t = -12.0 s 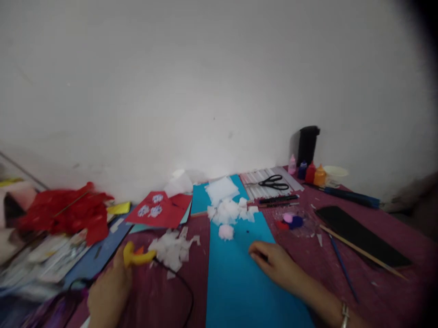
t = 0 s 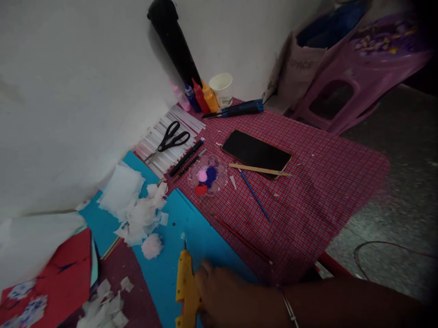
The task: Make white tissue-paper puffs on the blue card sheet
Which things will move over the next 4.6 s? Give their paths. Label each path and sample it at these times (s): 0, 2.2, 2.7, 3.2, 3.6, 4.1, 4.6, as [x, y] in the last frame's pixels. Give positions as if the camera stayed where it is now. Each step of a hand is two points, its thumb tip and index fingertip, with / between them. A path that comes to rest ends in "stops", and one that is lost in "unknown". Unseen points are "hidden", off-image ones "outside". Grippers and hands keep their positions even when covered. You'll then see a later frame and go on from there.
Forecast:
yellow hot glue gun: [186, 287] [201, 246] [196, 243] [178, 278] [158, 286] outside outside
right hand: [193, 314]/[202, 290] [201, 252]/[202, 265] [187, 262]/[200, 256] [178, 307]/[192, 291] [169, 268]/[173, 300] unknown

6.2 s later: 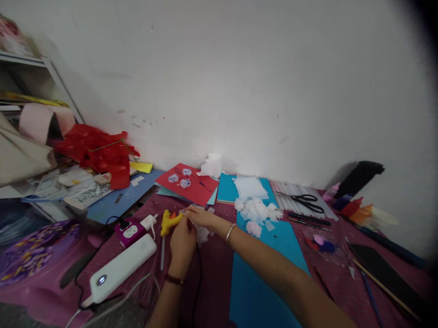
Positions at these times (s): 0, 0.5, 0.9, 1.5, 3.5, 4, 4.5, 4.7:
pointed wooden stick: [383, 290] [383, 290] [383, 290] [383, 290] [398, 259] [304, 224] [302, 225] [299, 226]
small white tissue-paper square: hidden hidden hidden hidden [260, 214] [279, 230] [278, 235] [279, 237]
left hand: [191, 226]/[193, 223] [189, 243]/[188, 246] [203, 197]/[203, 205] [220, 220]/[217, 214] [262, 216]/[254, 218] [278, 230]/[276, 234] [275, 236]/[273, 238] [276, 238]/[275, 239]
right hand: [186, 213]/[182, 214] [208, 225]/[202, 223] [267, 250]/[264, 252] [319, 272]/[316, 274] [389, 258]/[385, 260] [306, 220]/[302, 222] [303, 220]/[298, 223] [300, 221]/[296, 224]

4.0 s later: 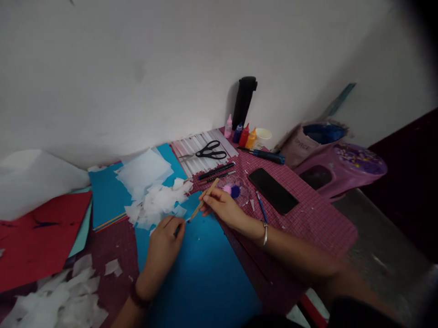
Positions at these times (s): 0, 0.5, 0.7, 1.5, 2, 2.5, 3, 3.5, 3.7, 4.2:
small white tissue-paper square: [187, 220] [190, 222] [191, 223] [195, 228] [195, 229] [195, 229] [194, 229] stops
left hand: [184, 224]/[186, 225] [186, 228]/[187, 228] [188, 230]/[189, 228] [191, 230]/[191, 232] [192, 232]/[192, 233] [191, 230]/[192, 233] [190, 230]/[191, 232] [189, 230]/[191, 232] [183, 228]/[187, 228] [176, 214]/[177, 214]
right hand: [203, 198]/[202, 199] [202, 196]/[202, 199] [200, 198]/[200, 201] [200, 204]/[198, 206] [199, 205]/[196, 207] [203, 200]/[201, 202] [200, 203]/[198, 205] [200, 202]/[198, 204] [200, 203]/[198, 204] [201, 197]/[201, 200]

